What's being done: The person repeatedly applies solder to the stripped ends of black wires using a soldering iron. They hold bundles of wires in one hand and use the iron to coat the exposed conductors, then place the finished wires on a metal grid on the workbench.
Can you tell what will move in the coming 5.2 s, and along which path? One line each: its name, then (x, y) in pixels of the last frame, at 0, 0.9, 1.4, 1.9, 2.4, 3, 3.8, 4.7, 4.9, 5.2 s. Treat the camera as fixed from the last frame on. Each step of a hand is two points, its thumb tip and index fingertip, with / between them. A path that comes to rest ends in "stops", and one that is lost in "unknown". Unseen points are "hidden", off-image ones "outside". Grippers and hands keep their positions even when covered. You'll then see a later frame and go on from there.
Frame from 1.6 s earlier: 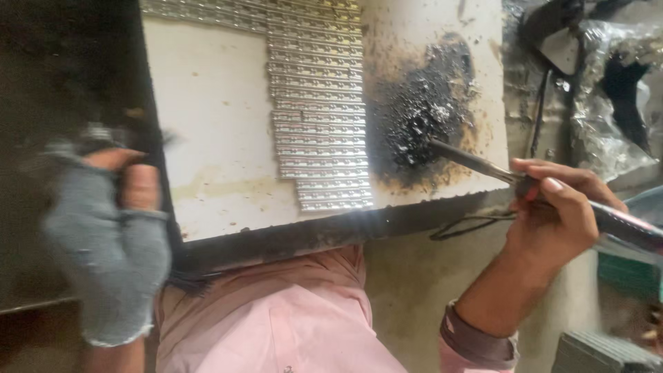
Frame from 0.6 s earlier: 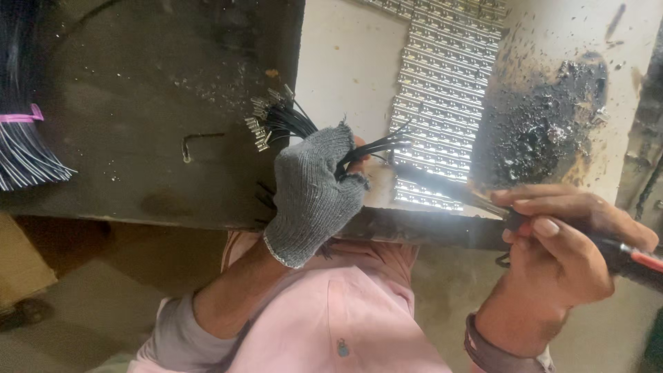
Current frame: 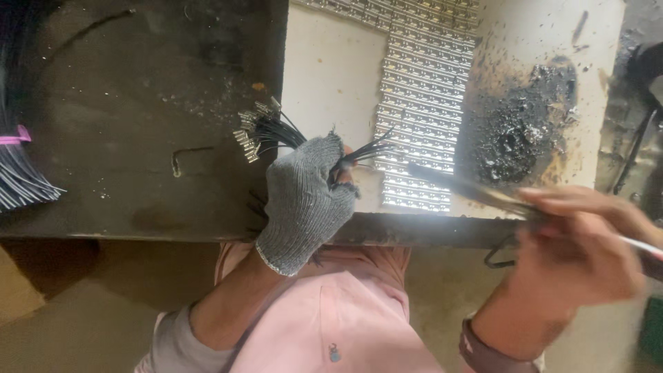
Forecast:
soldering iron with red and black handle: (544, 216) (641, 238) (570, 232) (528, 218) (510, 208) (509, 200) (634, 241) (603, 236) (574, 233) (528, 212)
black wire bundle with silver terminals: (302, 164) (273, 169) (294, 161) (296, 153) (297, 156) (298, 151) (199, 129) (286, 150) (295, 146) (294, 147)
left hand: (348, 165)/(349, 160) (306, 167)/(308, 163) (344, 158)/(345, 156) (342, 152)/(350, 148) (343, 158)/(342, 144) (345, 158)/(344, 150) (239, 117)/(236, 112) (336, 152)/(333, 144) (352, 149)/(345, 147) (354, 146)/(346, 146)
right hand: (592, 231)/(571, 216) (655, 232)/(640, 218) (605, 227)/(584, 236) (544, 206)/(533, 223) (524, 189)/(518, 200) (518, 198)/(502, 192) (645, 233)/(627, 222) (606, 230)/(581, 212) (588, 224)/(559, 215) (534, 204)/(524, 210)

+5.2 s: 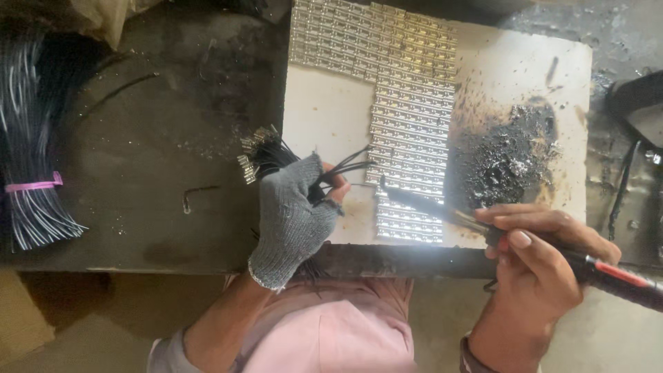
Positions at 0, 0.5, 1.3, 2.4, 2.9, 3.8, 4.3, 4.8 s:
soldering iron with red and black handle: (513, 242) (495, 224) (644, 264) (593, 255) (525, 221) (509, 196) (630, 261) (619, 256)
black wire bundle with silver terminals: (293, 184) (294, 184) (289, 183) (287, 177) (295, 173) (297, 171) (291, 171) (193, 168)
left hand: (348, 182)/(341, 182) (342, 179)/(335, 176) (335, 175)/(332, 168) (332, 174)/(331, 172) (344, 168)/(336, 161) (341, 168)/(336, 161) (337, 170)/(336, 165) (218, 162)/(211, 148)
right hand: (518, 234)/(509, 240) (506, 217)/(494, 220) outside/(662, 263) (593, 252)/(614, 251) (516, 212)/(504, 208) (499, 192)/(479, 177) (656, 278)/(640, 277) (621, 243)/(608, 244)

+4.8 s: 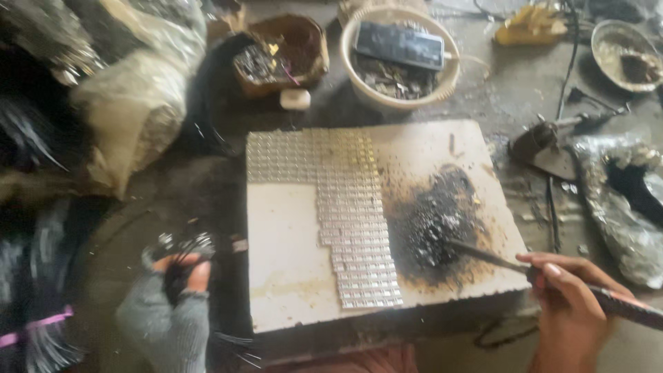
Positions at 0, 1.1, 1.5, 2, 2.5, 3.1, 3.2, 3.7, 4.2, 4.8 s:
soldering iron with red and black handle: (554, 282) (510, 277) (453, 258) (434, 250) (468, 242) (560, 288) (553, 282) (537, 279) (544, 281) (530, 286)
black wire bundle with silver terminals: (178, 278) (260, 263) (263, 259) (266, 257) (264, 257) (258, 262) (257, 261) (253, 253) (264, 245) (248, 248)
left hand: (199, 269)/(192, 259) (301, 249)/(296, 248) (304, 244)/(296, 242) (303, 242)/(296, 240) (301, 242)/(295, 235) (293, 243)/(288, 238) (292, 246)/(287, 241) (288, 250)/(281, 242) (284, 242)/(278, 235) (275, 242)/(268, 237)
right hand: (550, 269)/(543, 273) (505, 269)/(508, 266) (441, 255)/(434, 245) (425, 247)/(412, 237) (492, 232)/(467, 233) (557, 282)/(544, 267) (550, 275)/(537, 261) (535, 271)/(520, 258) (544, 273)/(529, 260) (530, 279)/(515, 267)

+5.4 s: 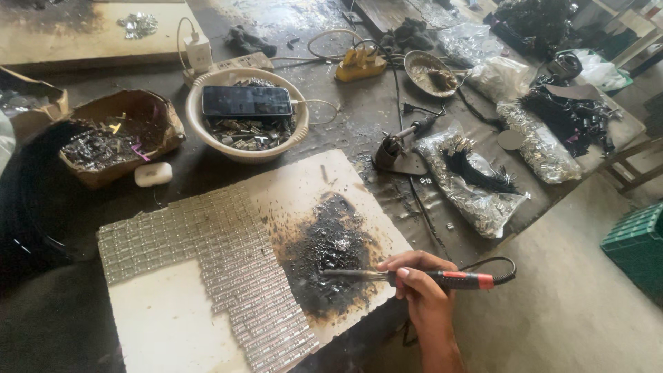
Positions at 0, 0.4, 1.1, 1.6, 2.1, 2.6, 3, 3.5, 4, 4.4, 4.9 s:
soldering iron with red and black handle: (408, 278) (410, 285) (341, 281) (319, 277) (308, 281) (454, 244) (441, 267) (425, 259) (423, 260) (362, 263) (309, 267)
black wire bundle with silver terminals: (143, 368) outside (146, 354) (154, 353) (157, 352) (144, 353) outside outside (134, 356) (143, 351) (147, 349)
left hand: (170, 339)/(163, 334) (176, 355)/(171, 345) (193, 315)/(196, 310) (198, 317)/(196, 311) (194, 325)/(197, 311) (184, 328)/(183, 316) outside/(95, 364) (161, 363)/(172, 350) (183, 321)/(185, 314) (190, 311)/(188, 310) (190, 313)/(186, 307)
right hand: (407, 273)/(394, 267) (406, 278)/(392, 277) (338, 279)/(326, 278) (319, 271)/(312, 275) (291, 282)/(279, 274) (477, 243)/(464, 246) (442, 258)/(435, 258) (416, 249)/(407, 251) (418, 255)/(413, 254) (372, 257)/(372, 259) (310, 258)/(303, 261)

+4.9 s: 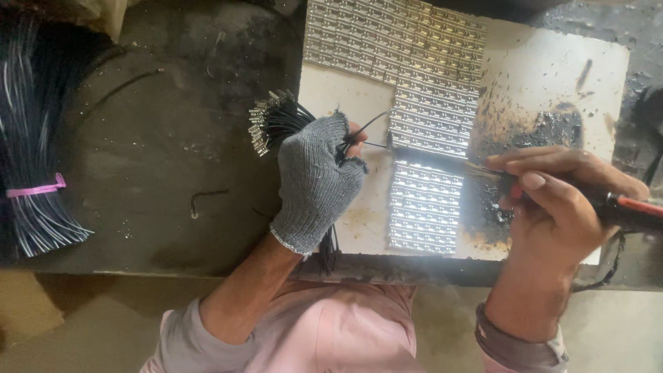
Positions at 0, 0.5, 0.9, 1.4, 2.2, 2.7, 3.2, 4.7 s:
soldering iron with red and black handle: (528, 189) (535, 197) (649, 263) (639, 259) (544, 181) (528, 187) (590, 183) outside
black wire bundle with silver terminals: (309, 150) (309, 150) (306, 147) (241, 165) (308, 140) (311, 141) (310, 139) (408, 271)
left hand: (359, 144)/(359, 136) (356, 145)/(360, 140) (348, 144)/(355, 138) (276, 145)/(281, 148) (357, 126)/(353, 124) (358, 130)/(353, 130) (359, 128)/(353, 128) (415, 332)/(434, 326)
right hand: (543, 181)/(522, 175) (551, 193)/(547, 188) outside/(660, 275) (650, 257)/(627, 252) (555, 169)/(534, 167) (510, 178)/(494, 161) (621, 183)/(603, 168) (452, 296)/(377, 264)

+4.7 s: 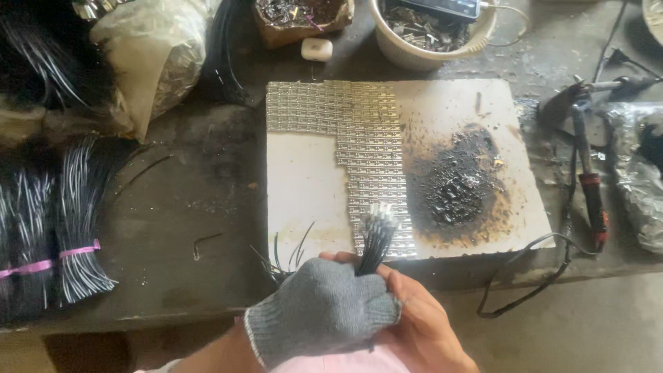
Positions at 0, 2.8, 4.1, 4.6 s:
black wire bundle with bare copper ends: (223, 52) outside (239, 205) (361, 193)
left hand: (380, 316)/(390, 303) outside (289, 165)/(281, 198) (415, 177)/(391, 164)
right hand: (400, 276)/(344, 269) (571, 261)/(570, 248) (273, 277)/(275, 243) (270, 233)/(284, 214)

